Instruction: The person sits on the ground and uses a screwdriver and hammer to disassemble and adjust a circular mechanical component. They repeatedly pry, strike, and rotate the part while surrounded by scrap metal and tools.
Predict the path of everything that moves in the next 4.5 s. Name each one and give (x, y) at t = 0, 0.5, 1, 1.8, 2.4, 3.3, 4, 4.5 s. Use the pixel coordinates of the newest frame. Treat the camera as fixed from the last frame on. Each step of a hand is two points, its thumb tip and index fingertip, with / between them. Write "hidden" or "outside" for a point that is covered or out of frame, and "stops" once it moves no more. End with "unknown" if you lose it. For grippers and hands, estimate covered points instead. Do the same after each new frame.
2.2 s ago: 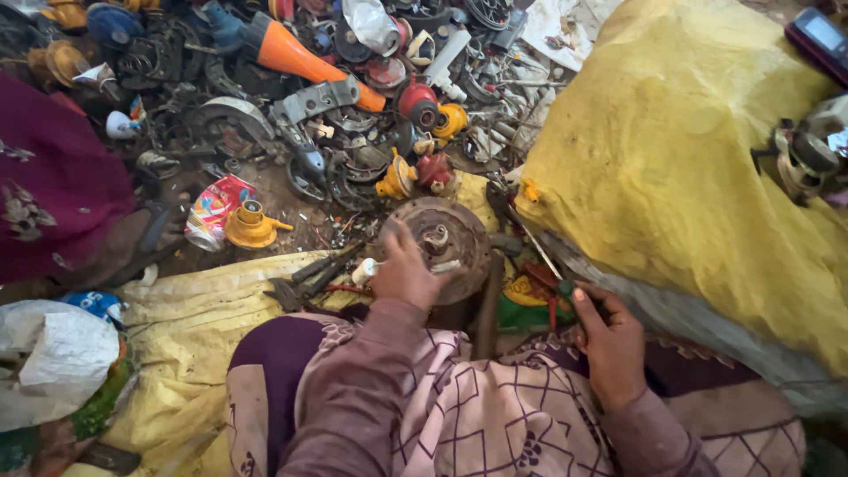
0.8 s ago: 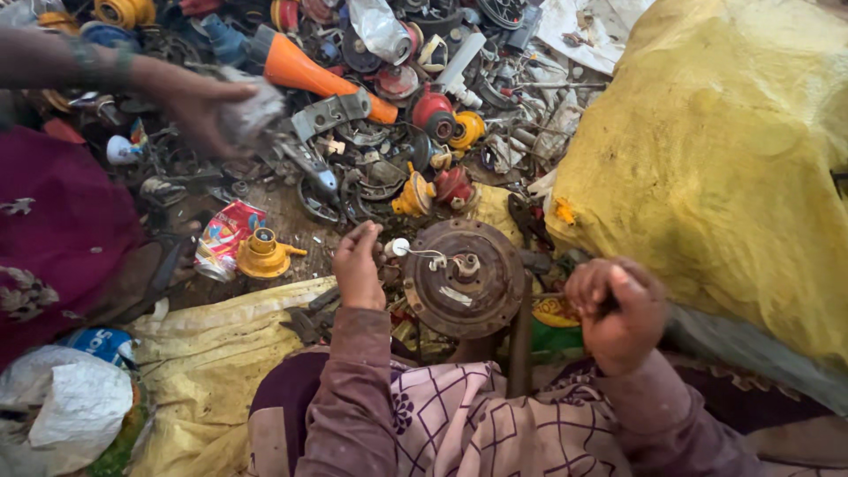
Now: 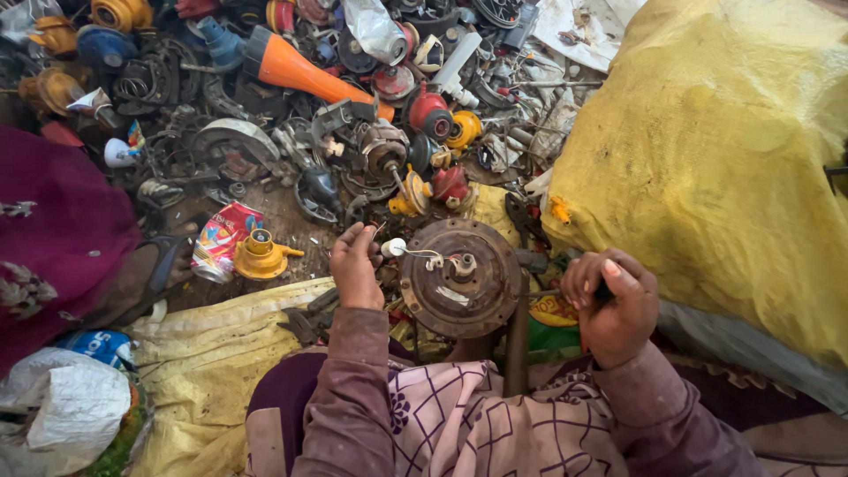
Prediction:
green-handled screwdriver: (567, 293) (569, 291) (571, 290) (559, 296) (558, 294) (557, 293) (556, 291) (534, 295)
left hand: (368, 228)/(363, 223) (368, 229)/(372, 210) (403, 248)/(389, 252) (410, 248)/(395, 257) (412, 247)/(396, 259) (414, 246)/(397, 256) (427, 232)/(417, 228) (428, 231)/(413, 231)
right hand: (612, 265)/(592, 289) (614, 263)/(594, 285) (612, 264)/(592, 284) (599, 273)/(587, 296) (601, 272)/(588, 293) (602, 270)/(586, 293) (599, 262)/(586, 292) (539, 284)/(543, 292)

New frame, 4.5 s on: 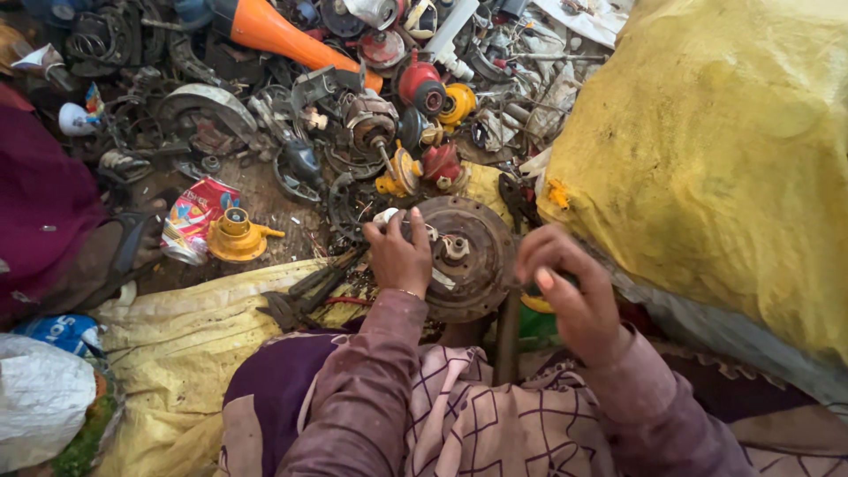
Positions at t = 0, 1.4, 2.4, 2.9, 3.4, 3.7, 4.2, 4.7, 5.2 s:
green-handled screwdriver: (529, 286) (527, 285) (525, 283) (540, 280) (506, 327) (544, 277) (526, 278) (517, 283) (546, 277)
left hand: (418, 213)/(401, 211) (419, 206)/(410, 208) (416, 205)/(404, 207) (414, 205)/(406, 205) (415, 205)/(405, 206) (417, 201)/(398, 194) (511, 295)/(527, 281) (508, 298)/(518, 284) (504, 289)/(516, 279)
right hand: (535, 275)/(538, 283) (501, 305)/(500, 309) (503, 291)/(497, 300) (505, 273)/(542, 247) (490, 349)/(465, 339) (521, 291)/(551, 234) (515, 304)/(530, 243) (513, 323)/(517, 268) (537, 279)/(549, 234)

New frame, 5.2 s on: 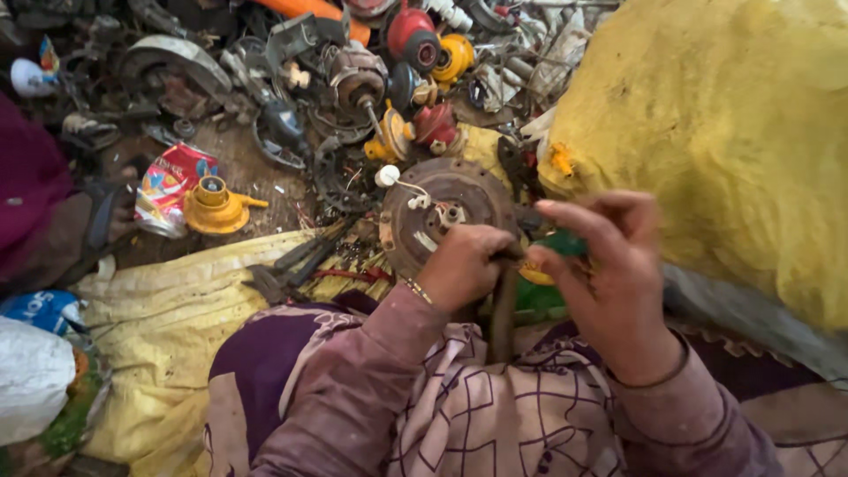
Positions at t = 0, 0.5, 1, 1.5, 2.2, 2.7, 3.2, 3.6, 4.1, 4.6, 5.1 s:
green-handled screwdriver: (546, 249) (549, 257) (537, 253) (534, 255) (621, 224) outside outside outside outside outside outside
left hand: (501, 262)/(514, 251) (519, 266)/(520, 256) (509, 267)/(515, 253) (494, 265)/(521, 243) (489, 270)/(493, 263) (485, 268)/(492, 258) (479, 257)/(486, 242) (486, 266)/(477, 245) stops
right hand: (535, 253)/(550, 204) (528, 265)/(551, 203) (522, 273)/(538, 207) (533, 277)/(532, 215) (640, 240)/(678, 198) outside outside outside outside outside outside

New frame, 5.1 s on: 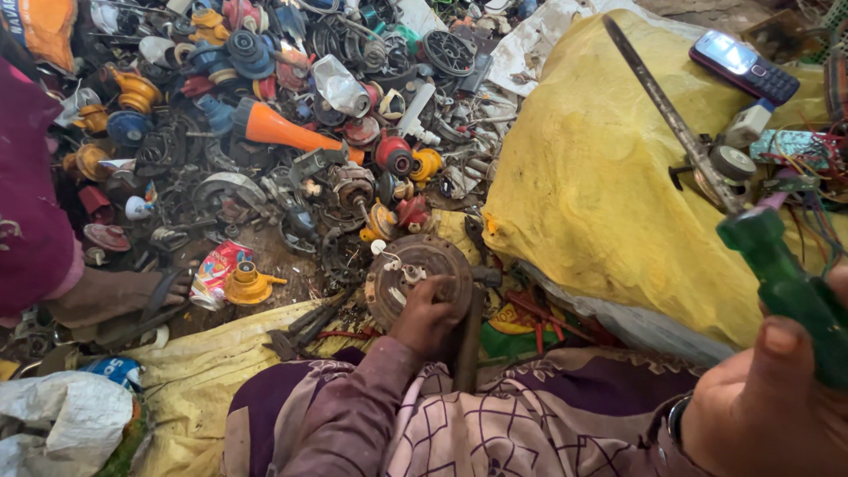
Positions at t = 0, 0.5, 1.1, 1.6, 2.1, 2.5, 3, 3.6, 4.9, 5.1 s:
green-handled screwdriver: (739, 216) (723, 212) (755, 207) (761, 206) (566, 299) (509, 292) (494, 285) (483, 285) (490, 266) (486, 266)
left hand: (459, 323)/(457, 307) (463, 324)/(450, 309) (457, 328)/(459, 314) (364, 295)/(358, 293) (444, 324)/(392, 266) (459, 330)/(398, 249) (462, 330)/(405, 250) (463, 329)/(409, 250) (453, 329)/(411, 242) (451, 330)/(412, 242)
right hand: (783, 326)/(827, 298) (766, 320)/(816, 291) (785, 309)/(809, 296) (798, 314)/(799, 304) (619, 259)/(608, 270) (574, 268)/(561, 290) (535, 265)/(535, 279) (504, 256)/(509, 275) (464, 254)/(488, 282) (457, 263)/(487, 283)

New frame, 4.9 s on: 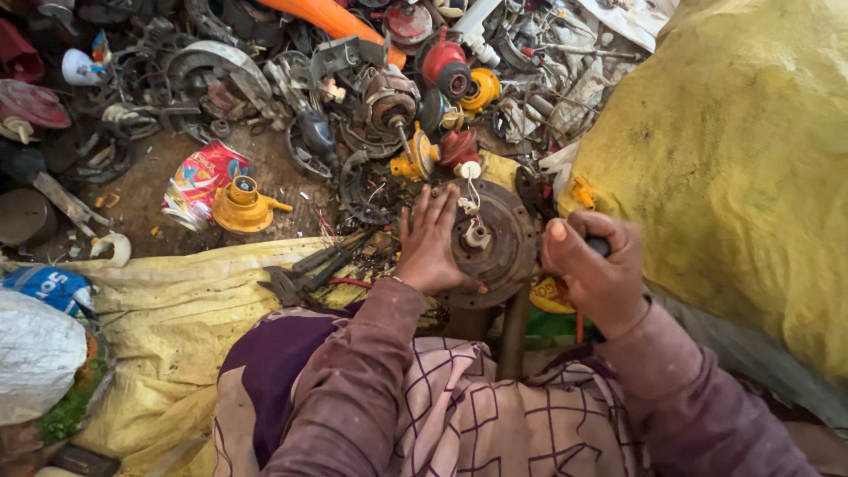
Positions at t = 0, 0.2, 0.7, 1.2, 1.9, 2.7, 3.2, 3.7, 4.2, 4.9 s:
green-handled screwdriver: (587, 248) (581, 247) (585, 241) (575, 234) (520, 305) (576, 280) (558, 278) (698, 282) (595, 269) hidden
left hand: (482, 294)/(450, 185) (480, 295)/(451, 185) (479, 293)/(448, 184) (480, 291)/(449, 183) (463, 293)/(456, 181) (466, 295)/(464, 183) (465, 295)/(465, 183) (467, 292)/(466, 182) (482, 288)/(454, 182) (494, 230)/(486, 192)
right hand: (555, 227)/(575, 266) (544, 237)/(573, 267) (549, 220)/(564, 258) (544, 208)/(547, 247) (484, 338)/(526, 320) (555, 256)/(552, 283) (534, 288)/(524, 294) (818, 347)/(771, 372) (586, 282)/(589, 287) (475, 307)/(503, 273)

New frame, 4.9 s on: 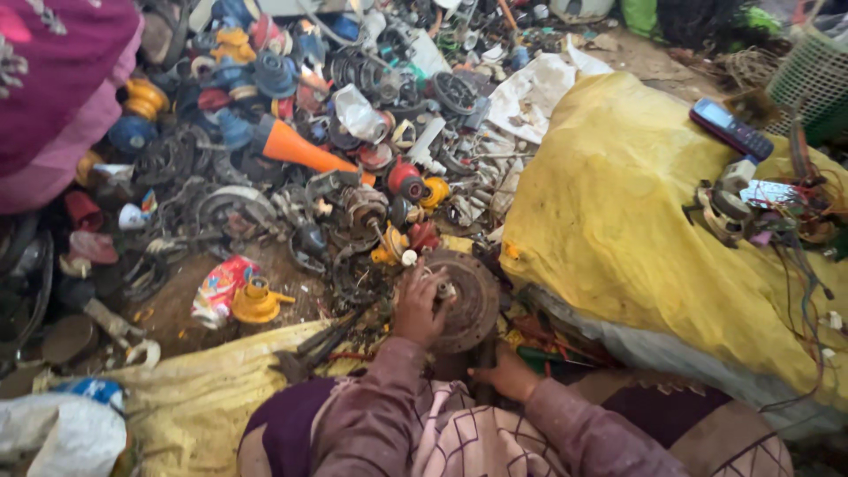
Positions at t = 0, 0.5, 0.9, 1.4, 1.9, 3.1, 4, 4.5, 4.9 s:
round rusty motor housing: (449, 299) (442, 302) (423, 306) (433, 301) (430, 302) (429, 299) (436, 304) (433, 308) (436, 301)
wooden-handled hammer: (486, 355) (499, 351) (501, 346) (516, 365) (703, 265) (473, 303) (788, 286) (472, 303) (545, 283)
left hand: (459, 293)/(447, 264) (449, 287)/(427, 277) (449, 284)/(428, 267) (459, 283)/(444, 262) (352, 276)/(361, 285) (364, 265)/(357, 262) (375, 279)/(381, 291) (373, 279)/(356, 280) (361, 263)/(359, 267)
right hand: (455, 361)/(475, 330) (476, 340)/(470, 351) (479, 313)/(476, 332) (495, 365)/(498, 350) (637, 306)/(666, 272) (457, 323)/(473, 315) (753, 322)/(679, 299) (465, 318)/(489, 351) (543, 301)/(536, 322)

